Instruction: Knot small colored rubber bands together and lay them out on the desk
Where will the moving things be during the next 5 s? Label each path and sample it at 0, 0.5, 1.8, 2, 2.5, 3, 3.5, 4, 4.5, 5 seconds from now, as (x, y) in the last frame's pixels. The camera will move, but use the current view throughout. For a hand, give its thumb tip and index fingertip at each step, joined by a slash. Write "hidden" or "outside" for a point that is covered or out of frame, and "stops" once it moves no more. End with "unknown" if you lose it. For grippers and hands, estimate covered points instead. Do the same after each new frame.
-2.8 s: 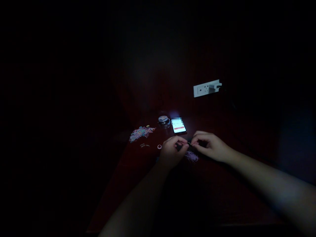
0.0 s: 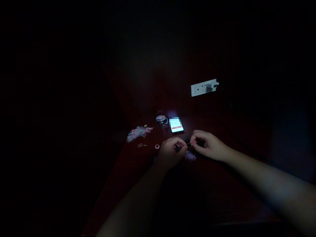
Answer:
small light green rubber band: (188, 145) (188, 145) (200, 139) (212, 143) hidden hidden hidden hidden hidden hidden
right hand: (192, 145)/(192, 147) (193, 146)/(191, 146) (204, 138)/(203, 139) (215, 142)/(214, 142) (214, 141)/(212, 143) (211, 148)/(206, 145) (208, 145)/(208, 146) (211, 151)/(208, 150) (213, 149)/(209, 148) (216, 157)/(205, 146)

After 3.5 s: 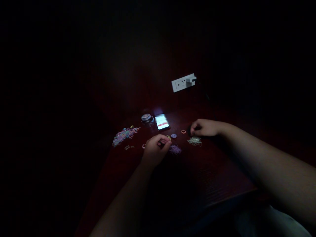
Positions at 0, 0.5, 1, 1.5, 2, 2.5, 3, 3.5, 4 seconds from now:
right hand: (192, 136)/(193, 138) (195, 142)/(193, 142) (196, 140)/(193, 140) (200, 147)/(190, 138) (198, 143)/(193, 141) (195, 145)/(193, 140) (195, 141)/(193, 139) (205, 145)/(193, 138) unknown

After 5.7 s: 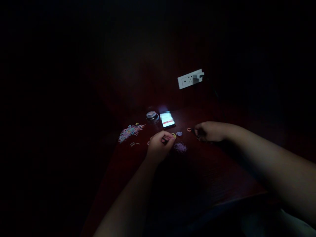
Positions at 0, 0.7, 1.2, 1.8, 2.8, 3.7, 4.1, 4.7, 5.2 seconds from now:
small light green rubber band: (133, 144) (133, 144) (133, 144) (132, 146) (138, 139) (157, 146) stops
left hand: (173, 138)/(173, 138) (161, 132)/(160, 132) (133, 145)/(133, 141) (132, 145)/(133, 144) (141, 140)/(142, 141) (161, 147)/(162, 145) (161, 147)/(161, 147) stops
right hand: (200, 140)/(198, 138) (201, 141)/(197, 136) (197, 134)/(197, 135) (188, 130)/(191, 132) (163, 143)/(162, 141) (166, 145)/(166, 147) stops

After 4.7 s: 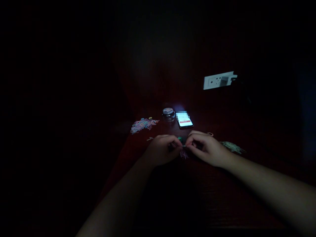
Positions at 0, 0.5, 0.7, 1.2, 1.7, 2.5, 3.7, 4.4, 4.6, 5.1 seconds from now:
small light green rubber band: (184, 146) (183, 146) (184, 146) (184, 146) (184, 145) (198, 136) hidden hidden hidden hidden
small light green rubber band: hidden hidden hidden hidden hidden (151, 138) (148, 132) (164, 130) (178, 139) (181, 143)
left hand: (181, 148)/(181, 148) (180, 148)/(180, 147) (180, 147)/(180, 147) (181, 146)/(181, 146) (181, 146)/(180, 147) (148, 140)/(147, 140) (147, 133)/(147, 135) (161, 131)/(162, 133) (174, 138)/(173, 139) (179, 142)/(178, 144)
right hand: (188, 146)/(188, 148) (189, 146)/(188, 147) (188, 146)/(188, 147) (188, 144)/(189, 148) (188, 145)/(189, 148) (202, 135)/(203, 136) (231, 138)/(233, 142) (201, 146)/(199, 139) (182, 145)/(178, 140) (184, 144)/(184, 145)

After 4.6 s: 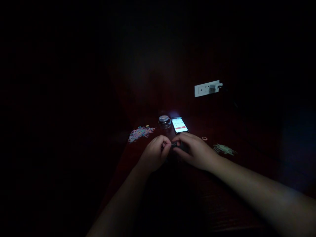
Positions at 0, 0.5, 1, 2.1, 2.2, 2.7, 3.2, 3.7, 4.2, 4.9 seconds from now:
small light green rubber band: (173, 145) (176, 148) (177, 148) stops
left hand: (169, 144)/(169, 145) (174, 148)/(174, 149) (175, 151)/(175, 149) (176, 151)/(174, 151) (176, 151)/(174, 151) (175, 151)/(174, 152) (175, 151)/(175, 152) (176, 152)/(175, 151) (174, 153)/(173, 153) (173, 153)/(173, 153)
right hand: (177, 150)/(173, 145) (179, 149)/(178, 150) (180, 148)/(180, 150) (180, 148)/(181, 151) (180, 148)/(181, 151) (180, 151)/(182, 154) (181, 153)/(182, 154) (181, 153)/(183, 155) (182, 152)/(183, 154) (183, 151)/(184, 152)

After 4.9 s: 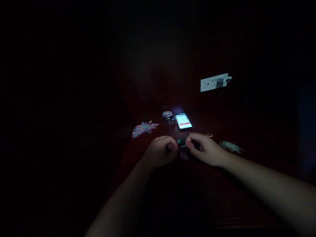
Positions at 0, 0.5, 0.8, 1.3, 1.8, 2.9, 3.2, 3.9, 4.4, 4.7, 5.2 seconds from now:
small light green rubber band: (183, 146) (183, 146) (183, 147) (181, 147) (181, 146) (190, 138) (223, 134) hidden hidden hidden hidden
small pale rubber band: (152, 142) (152, 142) (152, 142) hidden hidden (152, 139) (154, 138) (155, 140) (159, 140) (160, 141) (162, 140)
left hand: (177, 150)/(177, 150) (180, 149)/(180, 150) (180, 149)/(179, 150) (177, 149)/(174, 151) (166, 142)/(168, 142) (150, 139)/(150, 141) (151, 139)/(152, 140) (153, 140)/(153, 139) (157, 140)/(157, 138) (158, 141)/(158, 139) (159, 140)/(160, 138)
right hand: (188, 148)/(189, 149) (187, 147)/(188, 150) (187, 147)/(188, 149) (187, 146)/(189, 149) (187, 146)/(189, 149) (195, 138)/(196, 139) (222, 130)/(224, 131) (226, 137)/(223, 138) (220, 133)/(219, 134) stops

